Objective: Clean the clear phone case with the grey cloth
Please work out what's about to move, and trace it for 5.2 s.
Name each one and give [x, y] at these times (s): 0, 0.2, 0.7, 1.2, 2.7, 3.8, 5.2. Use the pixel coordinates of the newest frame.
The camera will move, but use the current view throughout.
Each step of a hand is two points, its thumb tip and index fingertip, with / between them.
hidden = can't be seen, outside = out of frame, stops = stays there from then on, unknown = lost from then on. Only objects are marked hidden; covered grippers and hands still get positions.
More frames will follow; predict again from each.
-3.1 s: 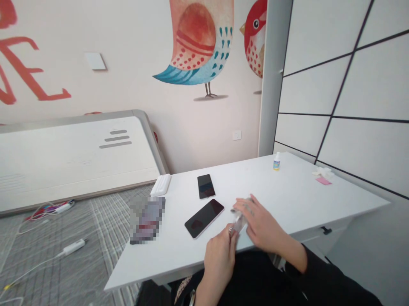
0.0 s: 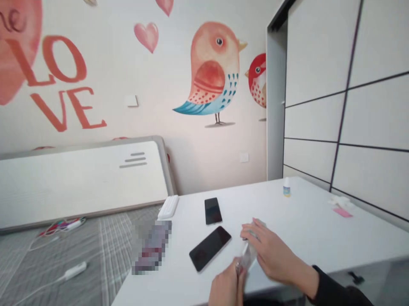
clear phone case: [250, 251] [249, 260] [250, 260] [248, 261] [250, 241] [250, 253] [249, 252]
small grey cloth: hidden hidden hidden hidden [254, 231] [248, 242] [255, 233]
left hand: [242, 274]/[245, 271] [242, 278]/[246, 278] [243, 276]/[246, 280] [242, 277]/[246, 278] [244, 256]/[245, 247] [248, 266]/[248, 272] [244, 265]/[249, 268]
right hand: [262, 265]/[239, 247] [261, 269]/[237, 252] [263, 274]/[237, 254] [262, 270]/[238, 248] [258, 235]/[248, 238] [258, 254]/[240, 242] [253, 241]/[247, 241]

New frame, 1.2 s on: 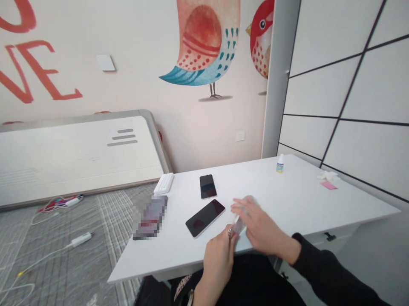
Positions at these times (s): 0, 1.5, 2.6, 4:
clear phone case: [239, 223] [242, 207] [241, 217] [240, 216]
small grey cloth: hidden [246, 199] [239, 208] [247, 200]
left hand: [233, 235]/[236, 235] [235, 219]/[236, 212] [238, 226]/[238, 231] [235, 226]/[239, 228]
right hand: [251, 229]/[230, 213] [249, 202]/[240, 205] [248, 217]/[232, 208] [244, 207]/[238, 208]

